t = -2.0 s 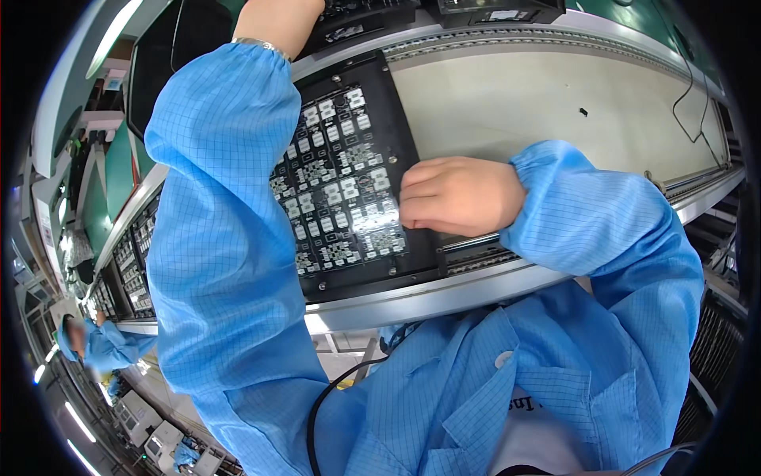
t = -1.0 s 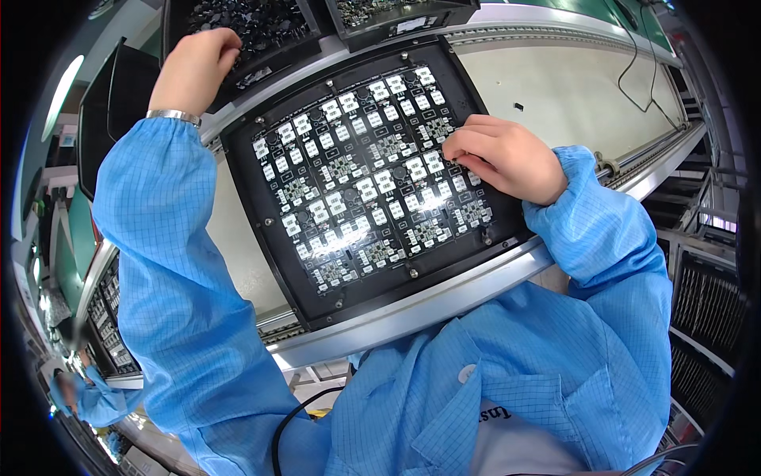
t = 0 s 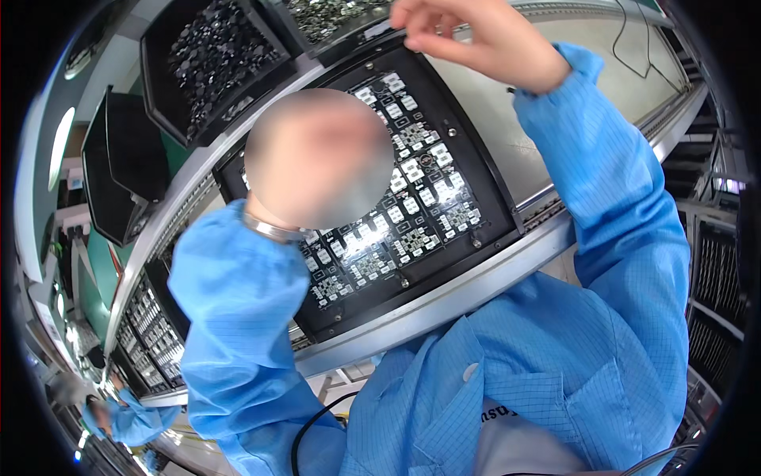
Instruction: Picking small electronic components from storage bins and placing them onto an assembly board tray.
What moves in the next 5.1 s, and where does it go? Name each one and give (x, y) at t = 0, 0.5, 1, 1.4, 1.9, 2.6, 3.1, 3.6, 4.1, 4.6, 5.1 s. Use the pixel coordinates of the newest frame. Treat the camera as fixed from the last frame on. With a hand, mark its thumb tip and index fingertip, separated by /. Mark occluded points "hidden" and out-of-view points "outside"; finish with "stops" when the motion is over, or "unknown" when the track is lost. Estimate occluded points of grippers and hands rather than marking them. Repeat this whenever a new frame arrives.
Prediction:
black assembly tray with circuit boards: (363, 190) (363, 190) (363, 190) (363, 190) (361, 182) (373, 175) (375, 176) (313, 219) stops
bunch of silver metal clips: hidden hidden hidden hidden hidden (110, 181) (84, 226) (207, 300) (242, 308) (255, 259) (262, 267)
silver metal clip: hidden hidden hidden hidden hidden hidden hidden hidden (228, 290) (245, 232) (229, 180)
left hand: (358, 146)/(369, 126) (403, 171)/(411, 158) (402, 173)/(410, 162) (373, 176)/(400, 144) (140, 191)/(127, 171) (104, 184)/(106, 179) (74, 229)/(76, 225) (182, 286)/(199, 285) (231, 299)/(246, 302) (240, 245)/(249, 244) (250, 247)/(256, 254)
right hand: (411, 48)/(401, 29) (374, 23)/(363, 15) outside (349, 25)/(334, 15) (427, 150)/(420, 143) (466, 134)/(456, 123) (461, 131)/(450, 123) (256, 282)/(215, 225) (270, 293)/(238, 266) (271, 197)/(251, 179) (258, 171)/(232, 166)

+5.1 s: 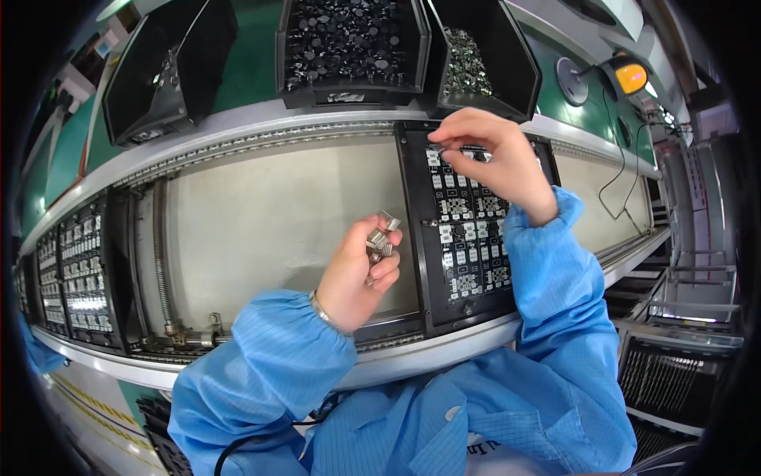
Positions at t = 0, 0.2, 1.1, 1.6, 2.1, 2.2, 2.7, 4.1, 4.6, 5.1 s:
bunch of silver metal clips: (380, 243) (387, 247) (390, 254) (388, 248) (395, 247) (389, 244) (375, 240) (373, 237) (379, 233) (408, 245)
silver metal clip: (440, 148) (436, 151) (427, 158) (422, 157) stops
silver metal clip: hidden hidden hidden hidden (406, 208) (421, 204) (440, 188) (436, 237) stops
silver metal clip: hidden hidden hidden hidden hidden hidden hidden (380, 210) (387, 202) (428, 207)
left hand: (376, 217)/(382, 227) (381, 221)/(389, 231) (386, 227)/(394, 239) (382, 219)/(390, 231) (387, 209)/(403, 220) (377, 203)/(395, 211) (366, 219)/(373, 224) (368, 210)/(378, 218) (373, 205)/(385, 213) (407, 209)/(431, 216)
right hand: (452, 159)/(434, 138) (442, 159)/(422, 134) (435, 166)/(419, 139) (429, 166)/(419, 143) (419, 235)/(403, 199) (423, 227)/(412, 192) (449, 198)/(430, 176) (442, 246)/(428, 224) (446, 248)/(433, 227) (454, 247)/(449, 217)

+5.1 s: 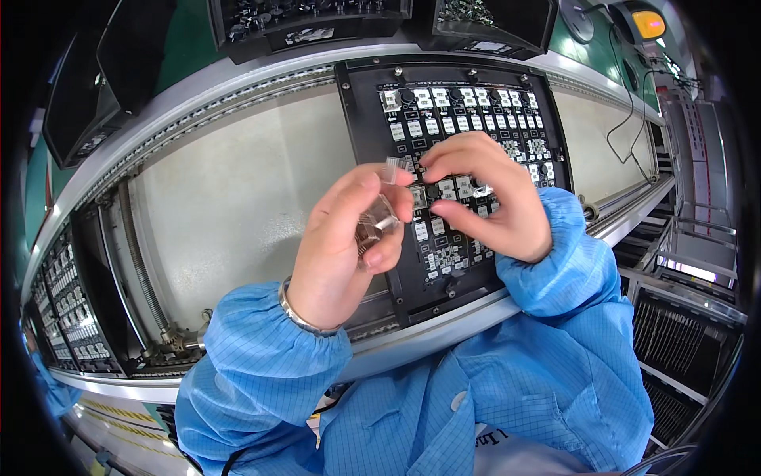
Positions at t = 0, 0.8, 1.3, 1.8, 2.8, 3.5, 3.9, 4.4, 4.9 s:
bunch of silver metal clips: (376, 221) (392, 216) (389, 212) (395, 208) (407, 204) (409, 200) (424, 201) (316, 149) (334, 158)
silver metal clip: (396, 170) (485, 93) (434, 95) stops
silver metal clip: hidden hidden hidden hidden hidden hidden (433, 170) (459, 138) (511, 125)
left hand: (369, 174)/(405, 178) (380, 170)/(418, 177) (381, 169)/(399, 180) (386, 166)/(405, 176) (399, 163)/(417, 174) (395, 163)/(428, 163) (408, 147)/(437, 155) (295, 119)/(324, 116) (303, 126)/(338, 121)
right hand: (442, 212)/(431, 176) (480, 99)/(468, 75) (446, 102)/(426, 80) (439, 102)/(418, 74) (437, 103)/(418, 78) (449, 117)/(431, 86) (441, 190)/(425, 146) (467, 151)/(449, 115) (511, 143)/(510, 105)

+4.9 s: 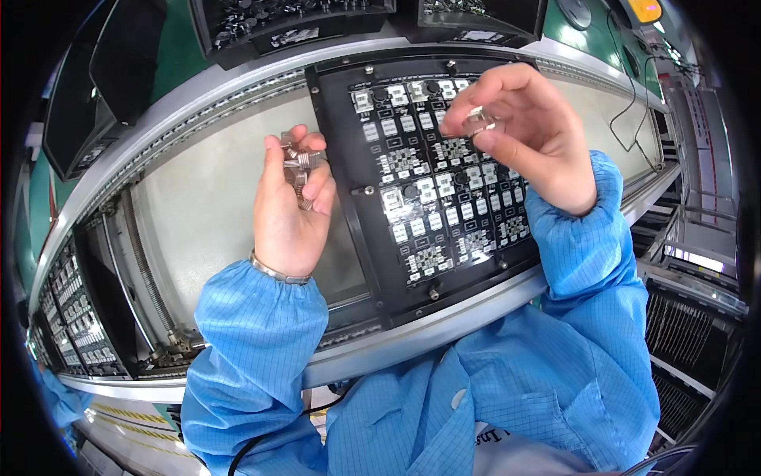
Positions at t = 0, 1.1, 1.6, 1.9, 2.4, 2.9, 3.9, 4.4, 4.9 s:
bunch of silver metal clips: (298, 169) hidden (306, 175) (309, 174) (351, 193) (421, 242) (407, 229) (400, 226) (426, 233)
silver metal clip: (479, 121) (445, 185) (441, 187) (437, 190) (433, 189) hidden hidden hidden (447, 187)
silver metal clip: hidden hidden hidden hidden hidden (440, 211) (459, 183) (477, 181) (486, 180)
right hand: (482, 142)/(474, 98) (458, 195)/(437, 159) (455, 196)/(424, 160) (451, 200)/(424, 169) (447, 201)/(428, 171) (438, 234)/(429, 198) (465, 204)/(459, 167) (480, 203)/(476, 161) (485, 204)/(481, 171)

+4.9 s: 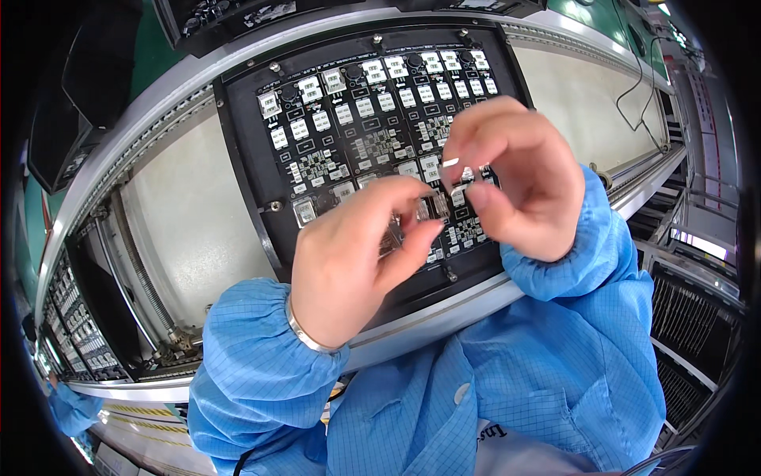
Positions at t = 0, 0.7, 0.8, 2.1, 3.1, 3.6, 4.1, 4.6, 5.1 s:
bunch of silver metal clips: (398, 228) (203, 156) (222, 146) (285, 164) (342, 165) (425, 209) (435, 208) (394, 182) (409, 181)
silver metal clip: (457, 174) (524, 132) (515, 126) (443, 63) stops
left hand: (428, 226)/(416, 188) (177, 139)/(205, 126) (193, 134)/(224, 120) (236, 127)/(296, 119) (302, 118)/(360, 121) (418, 155)/(449, 156) (431, 151)/(465, 163) (375, 135)/(416, 129) (400, 144)/(424, 126)
right hand: (465, 196)/(455, 158) (512, 153)/(503, 116) (511, 133)/(499, 104) (452, 69)/(428, 28) (448, 69)/(435, 36) (457, 173)/(443, 141) (490, 166)/(469, 149) (481, 174)/(456, 153) (481, 172)/(452, 142)

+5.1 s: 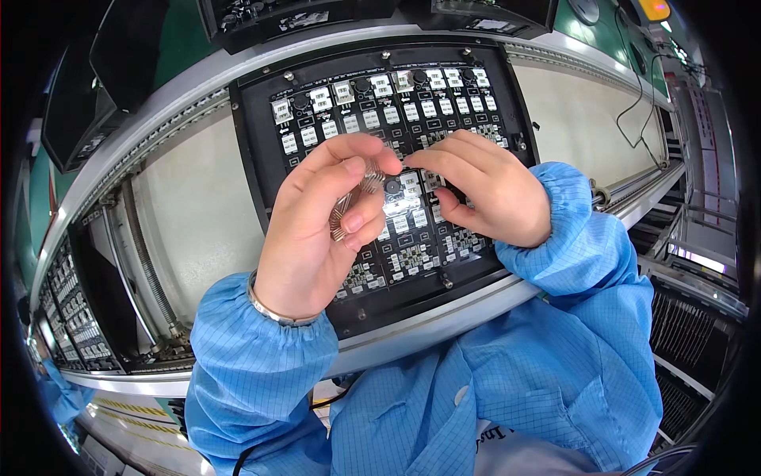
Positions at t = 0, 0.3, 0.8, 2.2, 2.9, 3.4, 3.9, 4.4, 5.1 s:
bunch of silver metal clips: (354, 200) (367, 196) (370, 194) (384, 195) (394, 191) (396, 189) (413, 195) (418, 199) (457, 200)
silver metal clip: hidden hidden hidden hidden hidden hidden (428, 164) (474, 132) (494, 119)
left hand: (346, 164)/(371, 146) (364, 159)/(389, 142) (363, 162)/(392, 142) (369, 146)/(405, 152) (382, 143)/(416, 147) (385, 142)/(420, 146) (410, 154)/(437, 141) (423, 157)/(436, 135) (466, 165)/(489, 142)
right hand: (447, 190)/(411, 159) (451, 192)/(418, 162) (445, 194)/(424, 157) (460, 84)/(446, 73) (447, 86)/(427, 58) (445, 90)/(426, 65) (457, 108)/(442, 81) (484, 150)/(469, 126) (514, 130)/(498, 131)

